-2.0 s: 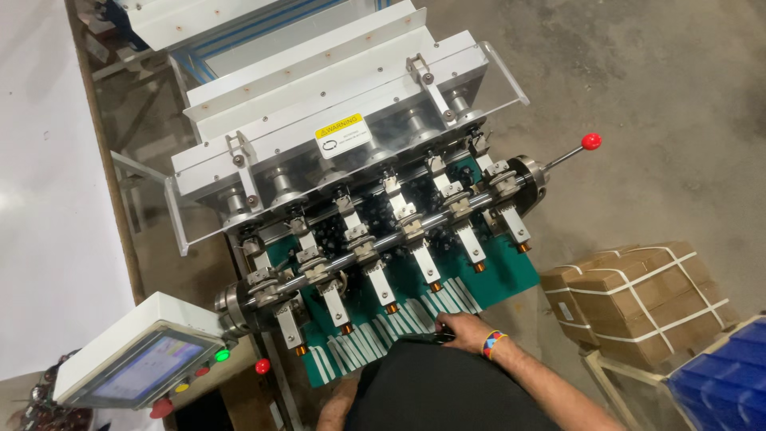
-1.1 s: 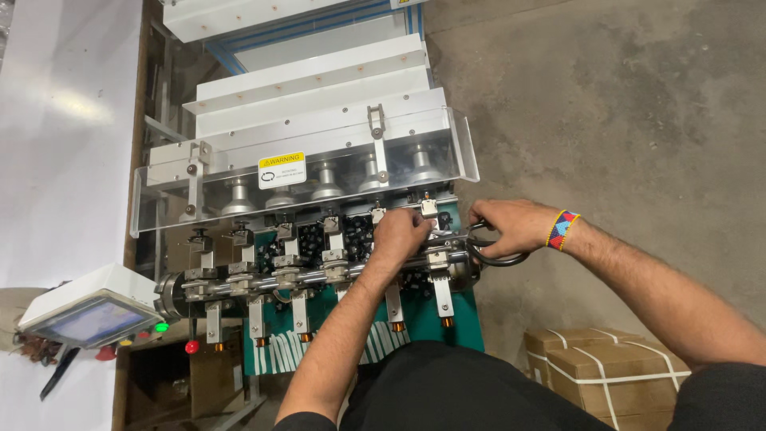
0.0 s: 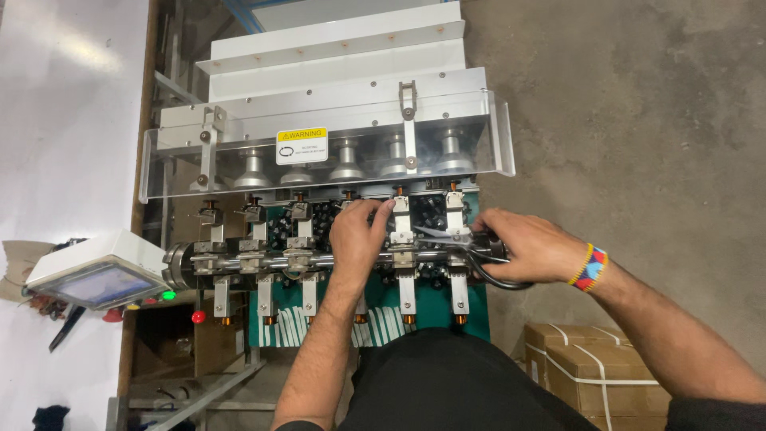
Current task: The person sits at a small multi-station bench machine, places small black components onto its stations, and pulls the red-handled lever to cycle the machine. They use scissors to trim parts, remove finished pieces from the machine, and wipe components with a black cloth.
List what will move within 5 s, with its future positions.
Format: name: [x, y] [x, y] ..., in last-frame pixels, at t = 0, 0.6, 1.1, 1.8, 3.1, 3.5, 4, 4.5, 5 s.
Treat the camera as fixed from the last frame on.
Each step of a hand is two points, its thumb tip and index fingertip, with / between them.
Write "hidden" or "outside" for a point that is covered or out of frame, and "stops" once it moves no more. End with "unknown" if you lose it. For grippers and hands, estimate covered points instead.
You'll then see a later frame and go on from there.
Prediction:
black-handled scissors: [474, 248] [470, 304] [397, 241] [396, 297] [321, 273] [269, 253] [281, 298] [227, 249] [333, 351]
left hand: [397, 206]/[388, 211] [423, 211]/[418, 212] [349, 211]/[341, 214] [374, 221]/[371, 220] [272, 219]/[275, 219] [249, 215]/[246, 217] [272, 221]/[271, 219] [209, 220]/[207, 224] [226, 219]/[227, 218]
right hand: [480, 265]/[476, 227] [487, 315]/[470, 284] [410, 263]/[409, 227] [411, 311]/[401, 279] [329, 288]/[326, 254] [280, 265]/[281, 238] [292, 313]/[290, 282] [237, 262]/[242, 233] [343, 362]/[341, 344]

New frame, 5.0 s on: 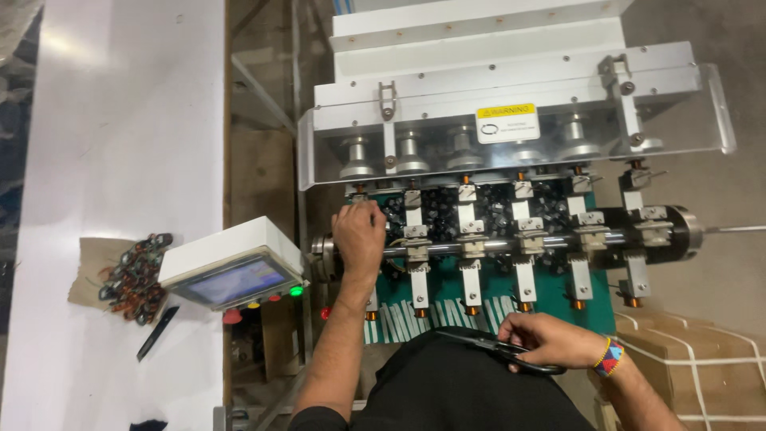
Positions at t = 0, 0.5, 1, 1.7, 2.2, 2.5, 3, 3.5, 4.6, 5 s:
black bobbin with copper winding: [634, 302] [634, 302] [634, 302] [634, 302] [634, 302] [634, 316] [518, 358] [515, 345] [524, 343] [512, 355]
white tape strip: hidden hidden hidden hidden hidden hidden [552, 324] [552, 324] [537, 371] [521, 383]
left hand: [377, 209]/[376, 207] [433, 221]/[428, 215] [477, 202]/[477, 203] [640, 292]/[661, 280] [584, 300]/[581, 310] [592, 327]/[584, 312] [499, 357]/[504, 335] [496, 346]/[496, 325] [512, 349]/[503, 326] [504, 359]/[509, 338]
right hand: [517, 358]/[507, 340] [561, 254]/[563, 233] [549, 330]/[547, 320] [608, 343]/[603, 333] [627, 306]/[602, 298] [609, 303]/[594, 317] [517, 349]/[508, 375] [514, 355]/[511, 353] [535, 364]/[532, 350] [513, 357]/[510, 344]

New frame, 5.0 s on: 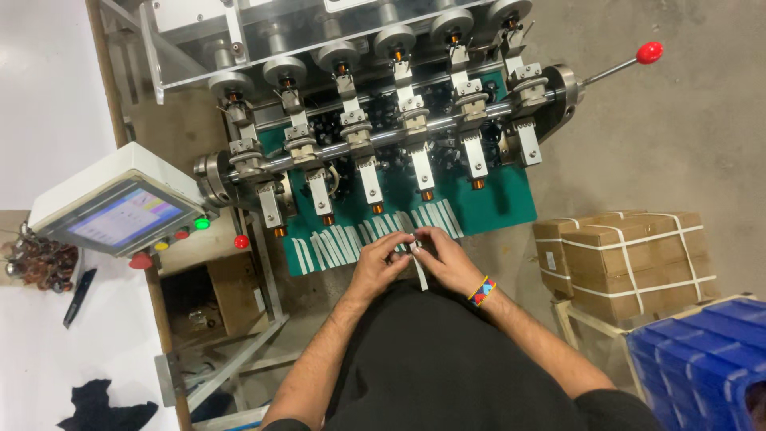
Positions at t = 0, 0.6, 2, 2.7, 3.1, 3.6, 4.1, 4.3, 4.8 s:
black bobbin with copper winding: [407, 247] [392, 260] [477, 194] stops
black bobbin with copper winding: [478, 183] [478, 183] [454, 224] [389, 231] [422, 255] [452, 216] [423, 235] [413, 239] [384, 238]
white tape strip: [420, 272] [394, 260] hidden hidden hidden hidden hidden hidden hidden
white tape strip: hidden hidden [455, 211] [455, 211] [455, 211] [455, 211] [455, 211] [455, 211] [430, 247]
left hand: [407, 256]/[410, 236] [390, 265]/[399, 249] [441, 252]/[444, 232] [392, 246]/[391, 222] [414, 259]/[415, 240] [436, 233]/[432, 215] [415, 247]/[406, 231] [407, 251]/[398, 234] [390, 249]/[384, 231]
right hand: [419, 254]/[418, 244] [415, 244]/[416, 238] [459, 214]/[448, 235] [405, 240]/[390, 235] [429, 238]/[428, 241] [450, 241]/[449, 241] [462, 210]/[459, 201] [450, 199]/[445, 185] [427, 248]/[427, 242]

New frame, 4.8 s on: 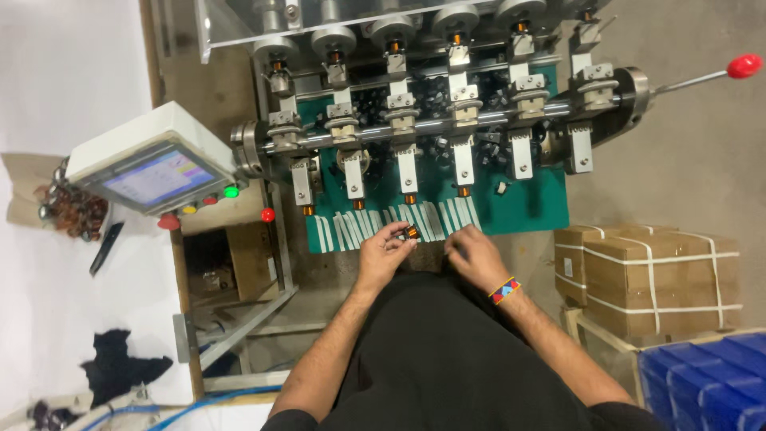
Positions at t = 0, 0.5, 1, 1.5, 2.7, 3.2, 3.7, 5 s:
black bobbin with copper winding: [410, 232] [451, 227] [452, 224] [439, 232] [504, 187] hidden hidden hidden
black bobbin with copper winding: [463, 192] [463, 192] [463, 192] [463, 192] [463, 192] [458, 226] [416, 226] [449, 225]
white tape strip: [455, 245] [457, 262] [465, 229] [444, 232] hidden hidden hidden hidden
left hand: [413, 242]/[408, 223] [446, 244]/[452, 223] [452, 229]/[450, 212] [437, 245]/[438, 222] [444, 249]/[439, 240] [451, 250]/[450, 231] [420, 235]/[419, 216] [440, 234]/[433, 217]
right hand: [451, 246]/[452, 240] [452, 237]/[454, 218] [476, 243]/[476, 245] [456, 231]/[456, 222] [498, 199]/[498, 192] [460, 207]/[450, 225] [439, 248]/[432, 254] [488, 233]/[484, 225]

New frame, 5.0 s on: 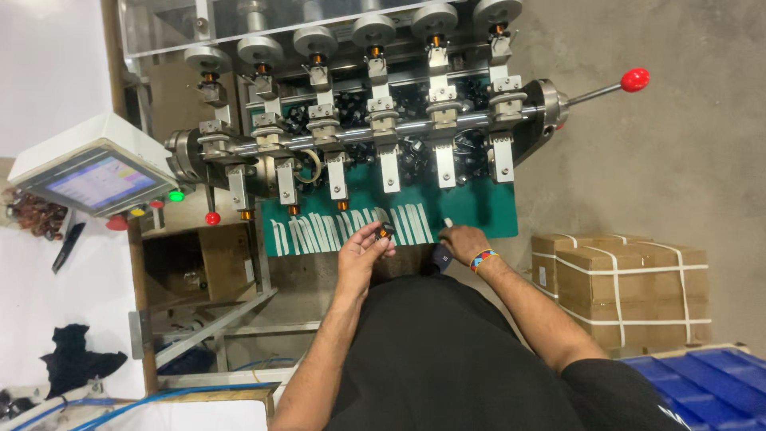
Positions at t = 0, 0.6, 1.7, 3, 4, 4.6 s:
black bobbin with copper winding: [384, 232] [362, 241] [390, 239] hidden hidden hidden
black bobbin with copper winding: [342, 205] [342, 205] [342, 205] [342, 205] [391, 244] [379, 237]
white tape strip: [426, 223] [412, 223] [402, 241] hidden hidden hidden
left hand: [383, 241]/[380, 224] [367, 251]/[362, 233] [383, 239]/[394, 231] [357, 251]/[355, 239] [394, 251]/[394, 232] [385, 249]/[382, 229]
right hand: [437, 240]/[435, 232] [406, 213]/[408, 211] [406, 237]/[406, 231] [399, 206]/[399, 202] [397, 229]/[387, 215] [399, 245]/[400, 247]

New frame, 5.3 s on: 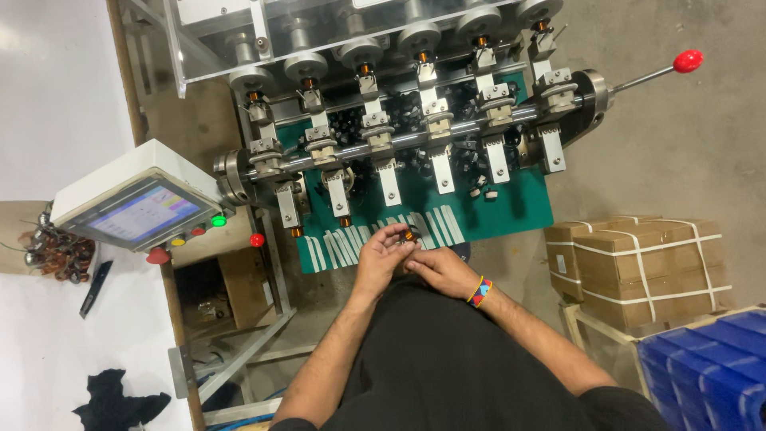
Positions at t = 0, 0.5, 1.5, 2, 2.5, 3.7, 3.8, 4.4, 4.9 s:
black bobbin with copper winding: [408, 235] [405, 243] [424, 245] [421, 248] hidden hidden hidden hidden hidden
black bobbin with copper winding: [345, 221] [345, 221] [345, 221] [345, 221] [345, 221] [408, 245] [419, 239] [439, 222] [405, 243]
white tape strip: [452, 224] [452, 224] [421, 247] [426, 246] hidden hidden hidden hidden hidden
left hand: [406, 245]/[403, 227] [406, 251]/[399, 235] [415, 248]/[421, 236] [427, 256]/[425, 232] [421, 224]/[410, 221] [405, 261]/[412, 242] [413, 250]/[419, 234] [431, 233]/[426, 215] [405, 252]/[396, 234]
right hand: [410, 264]/[410, 268] [438, 205]/[438, 198] [438, 247]/[439, 242] [433, 242]/[431, 239] [466, 235]/[460, 228] [417, 227]/[425, 255] [426, 225]/[431, 255] [437, 247]/[443, 252] [436, 207]/[434, 203]

